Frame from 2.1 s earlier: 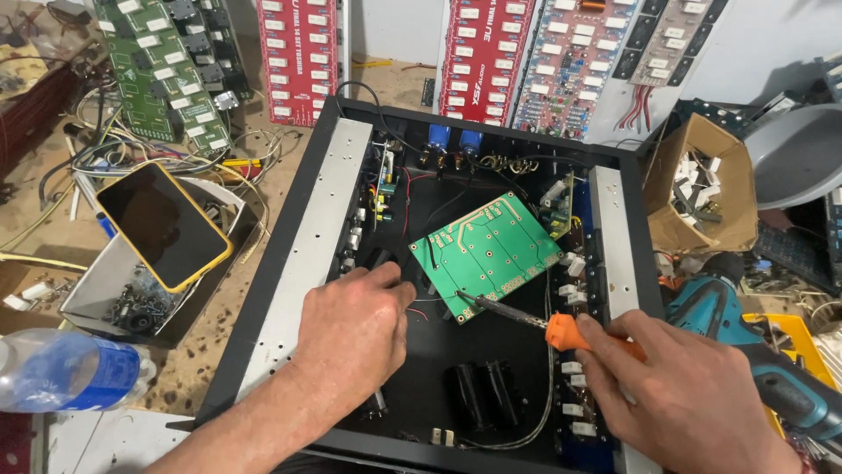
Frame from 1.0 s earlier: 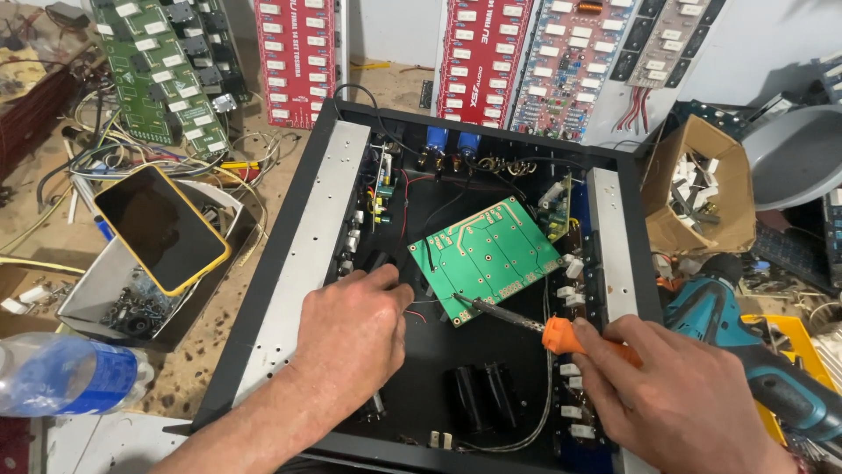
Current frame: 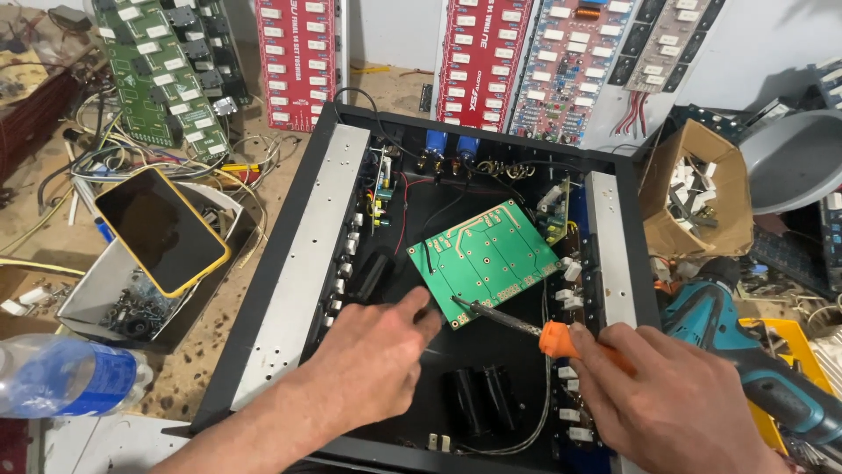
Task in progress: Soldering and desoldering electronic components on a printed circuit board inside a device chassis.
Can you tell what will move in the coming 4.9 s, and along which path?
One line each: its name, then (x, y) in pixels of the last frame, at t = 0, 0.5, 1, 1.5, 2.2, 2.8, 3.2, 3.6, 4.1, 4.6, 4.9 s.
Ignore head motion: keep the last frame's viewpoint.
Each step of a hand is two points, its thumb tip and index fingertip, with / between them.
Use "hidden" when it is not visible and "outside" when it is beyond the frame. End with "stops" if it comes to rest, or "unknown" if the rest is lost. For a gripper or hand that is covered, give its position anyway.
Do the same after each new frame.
orange-handled soldering iron: (558, 341) (557, 341) (559, 339) (559, 345) (558, 347) (552, 352) (551, 349) (557, 346) (558, 344) (628, 315) (606, 250)
left hand: (407, 366)/(425, 329) (397, 373)/(449, 316) (370, 377)/(462, 319) (367, 378)/(462, 319) (369, 385)/(463, 317) (374, 393)/(462, 317) (378, 401)/(458, 318) (384, 388)/(461, 317) (381, 372)/(461, 319) (375, 406)/(461, 317) (367, 384)/(466, 317)
right hand: (579, 379)/(569, 331) (576, 378)/(572, 333) (584, 379)/(571, 329) (590, 384)/(571, 333) (595, 405)/(569, 341) (582, 403)/(582, 358) (571, 384)/(586, 355) (574, 390)/(596, 356) (581, 376)/(598, 349) (659, 353)/(650, 315) (618, 285)/(630, 265)

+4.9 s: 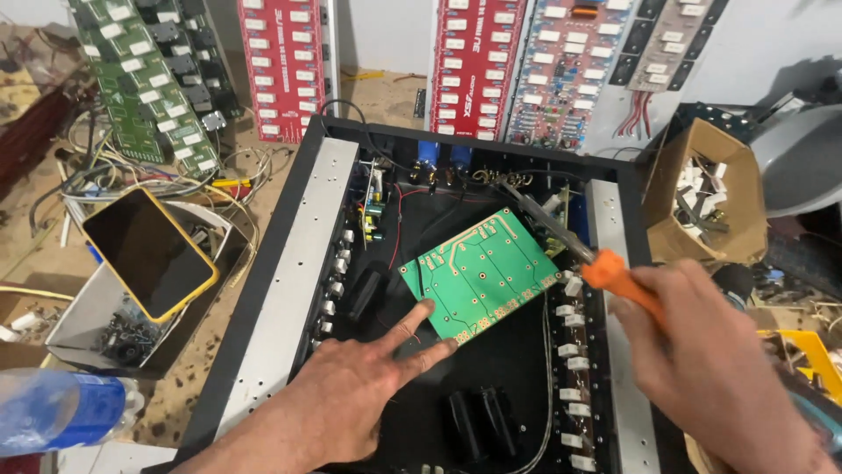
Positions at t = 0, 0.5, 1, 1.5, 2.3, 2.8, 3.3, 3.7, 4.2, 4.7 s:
orange-handled soldering iron: (605, 271) (550, 280) (583, 357) (584, 358) (572, 355) (569, 351) (570, 344) (572, 329) (569, 322) (568, 323)
blue spool of solder wire: hidden (380, 406) (379, 401) (391, 381) stops
left hand: (355, 418)/(460, 343) (361, 428)/(464, 349) (401, 384)/(433, 306) (422, 333)/(432, 309) (401, 357)/(432, 314) stops
right hand: (619, 309)/(631, 287) (559, 307)/(566, 301) (605, 392)/(601, 345) (602, 394)/(601, 353) (591, 387)/(586, 350) (585, 380)/(579, 346) (589, 367)/(580, 342) (595, 347)/(583, 323) (594, 340)/(579, 316) (595, 343)/(596, 326)

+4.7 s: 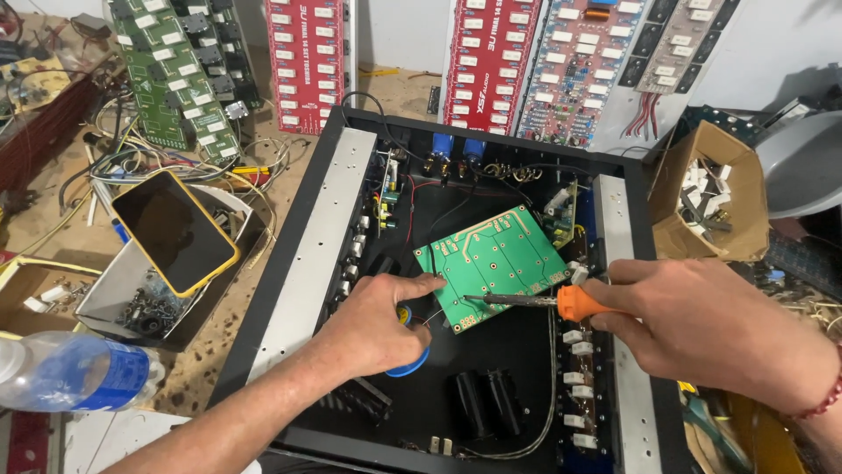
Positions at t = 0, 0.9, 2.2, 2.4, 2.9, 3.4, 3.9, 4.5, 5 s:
orange-handled soldering iron: (575, 303) (573, 307) (572, 312) (573, 311) (565, 261) (548, 242) (551, 256) (590, 310) (577, 339)
left hand: (417, 330)/(445, 285) (409, 378)/(478, 332) (385, 386)/(473, 321) (384, 388)/(473, 321) (402, 407)/(471, 322) (409, 404)/(471, 321) (399, 414)/(472, 321) (383, 391)/(471, 321) (381, 391)/(469, 320)
right hand: (600, 321)/(601, 306) (592, 325)/(598, 302) (590, 334)/(591, 303) (592, 334)/(584, 292) (592, 263)/(565, 247) (596, 217)/(567, 229) (595, 237)/(576, 233) (626, 341)/(603, 288) (618, 409)/(587, 337)

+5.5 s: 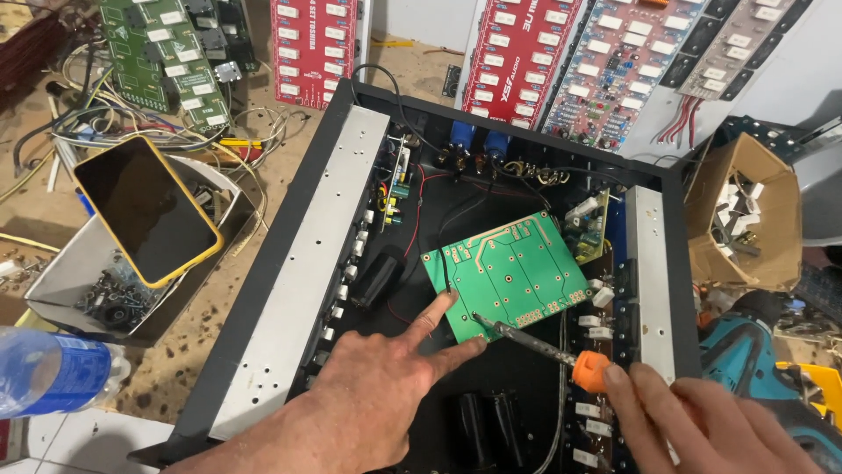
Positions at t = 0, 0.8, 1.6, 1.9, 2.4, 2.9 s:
orange-handled soldering iron: (592, 371) (583, 365) (601, 362) (721, 359) (721, 367) (728, 401)
left hand: (385, 429)/(484, 343) (386, 430)/(485, 344) (385, 432)/(484, 346) (391, 430)/(490, 346) (392, 421)/(495, 346) (398, 420)/(497, 353)
right hand: (631, 459)/(606, 382) (624, 451)/(589, 374) (640, 463)/(615, 373) (740, 408)/(750, 352) (730, 417)/(753, 367) (745, 439)/(765, 405)

